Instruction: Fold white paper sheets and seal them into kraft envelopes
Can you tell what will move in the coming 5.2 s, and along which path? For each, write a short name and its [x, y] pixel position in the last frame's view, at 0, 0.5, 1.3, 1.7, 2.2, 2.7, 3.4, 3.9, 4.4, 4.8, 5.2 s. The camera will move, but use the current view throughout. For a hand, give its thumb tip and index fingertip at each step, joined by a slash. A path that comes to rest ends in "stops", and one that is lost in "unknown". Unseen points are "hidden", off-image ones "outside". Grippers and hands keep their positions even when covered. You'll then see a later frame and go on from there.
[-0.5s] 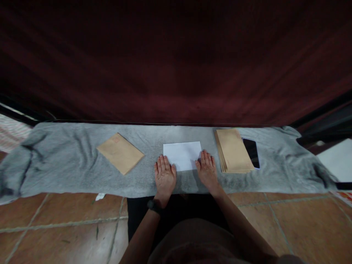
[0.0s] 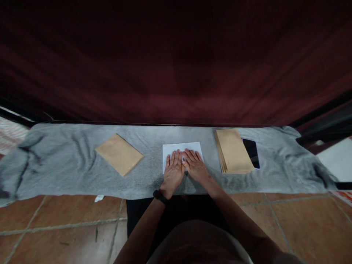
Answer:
white paper sheet: [182, 157] [182, 157] [182, 157] [182, 156] [183, 159] [194, 153] [187, 162] [186, 161] [186, 159] [185, 157] [186, 162]
left hand: [182, 164]/[182, 153] [174, 161]/[169, 150] [179, 157]/[177, 147] [171, 161]/[167, 150] [170, 169]/[166, 158] [179, 171]/[175, 162] [181, 181]/[176, 168] [187, 189]/[187, 173] [174, 178]/[182, 173] [175, 170]/[177, 170] [173, 180]/[181, 176]
right hand: [184, 163]/[182, 154] [191, 157]/[193, 147] [186, 152]/[186, 144] [199, 151]/[201, 144] [197, 155]/[197, 154] [201, 164]/[203, 163] [197, 185]/[195, 173] [201, 180]/[191, 175] [202, 176]/[193, 171] [200, 168]/[196, 166] [202, 177]/[194, 173]

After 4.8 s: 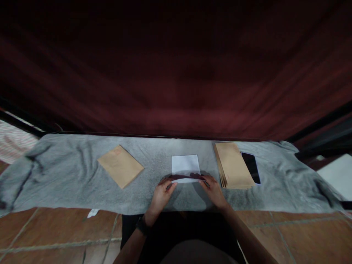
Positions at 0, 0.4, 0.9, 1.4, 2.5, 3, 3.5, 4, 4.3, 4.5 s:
left hand: [176, 183]/[177, 183] [173, 194]/[182, 189] [177, 186]/[180, 184] [174, 172]/[175, 175] [174, 171]/[174, 167] [174, 171]/[176, 168] [174, 169]/[177, 166] [173, 169]/[176, 165] [176, 167]/[176, 165] [177, 167]/[176, 164]
right hand: [200, 182]/[197, 179] [203, 191]/[194, 187] [200, 185]/[195, 181] [199, 172]/[198, 165] [198, 169]/[199, 162] [198, 168]/[197, 163] [198, 167]/[197, 162] [198, 167]/[197, 161] stops

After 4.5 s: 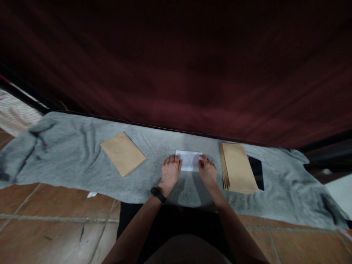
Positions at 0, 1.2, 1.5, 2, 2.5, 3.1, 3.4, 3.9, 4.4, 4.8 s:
left hand: [180, 162]/[178, 158] [184, 170]/[187, 158] [185, 170]/[188, 159] [182, 170]/[181, 158] [187, 171]/[187, 159] [186, 172]/[189, 159] [187, 169]/[188, 158] [184, 164]/[183, 153] [180, 164]/[178, 153] [180, 164]/[178, 154]
right hand: [201, 162]/[200, 156] [188, 168]/[188, 158] [188, 168]/[188, 158] [194, 167]/[196, 157] [199, 169]/[200, 159] [190, 165]/[186, 156] [191, 166]/[190, 156] [195, 165]/[197, 155] [198, 164]/[198, 154] [189, 165]/[189, 156]

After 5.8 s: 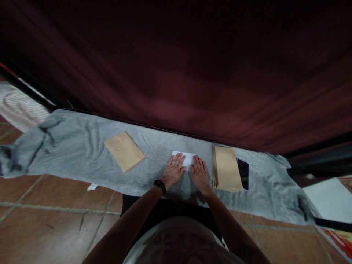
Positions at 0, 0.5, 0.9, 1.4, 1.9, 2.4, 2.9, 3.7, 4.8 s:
left hand: [184, 168]/[185, 157] [177, 167]/[177, 156] [176, 167]/[177, 157] [187, 165]/[186, 155] [178, 163]/[178, 153] [176, 164]/[175, 154] [176, 164]/[175, 154] [187, 174]/[189, 164] [174, 165]/[174, 158]
right hand: [193, 167]/[194, 158] [194, 167]/[196, 158] [184, 164]/[184, 156] [187, 165]/[186, 156] [191, 165]/[193, 156] [193, 166]/[195, 157] [186, 175]/[187, 164] [191, 177]/[193, 165] [190, 176]/[193, 165]

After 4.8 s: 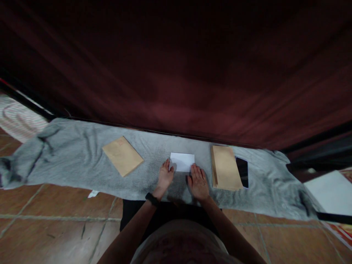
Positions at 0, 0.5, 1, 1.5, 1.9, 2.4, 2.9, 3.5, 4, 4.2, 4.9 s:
left hand: [172, 167]/[173, 160] [180, 164]/[179, 164] [179, 168]/[178, 163] unknown
right hand: [190, 177]/[192, 166] [189, 174]/[188, 164] [189, 168]/[185, 169] [194, 174]/[193, 168] [187, 178]/[184, 171] [185, 185]/[180, 174] [189, 185]/[188, 173] [192, 186]/[191, 175] [192, 183]/[190, 172] [189, 179]/[187, 169] [190, 174]/[190, 164]

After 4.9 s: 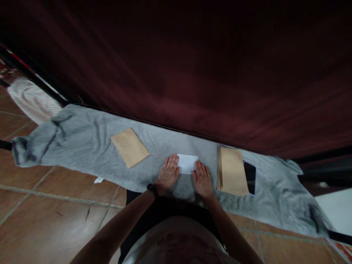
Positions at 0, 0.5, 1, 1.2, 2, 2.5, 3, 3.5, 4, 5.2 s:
left hand: [178, 169]/[179, 156] [183, 171]/[186, 159] [188, 171]/[190, 160] [186, 169]/[186, 158] [182, 169]/[179, 156] [181, 169]/[179, 156] [187, 171]/[187, 159] [188, 170]/[187, 158] [179, 168]/[178, 156] [196, 165]/[198, 157]

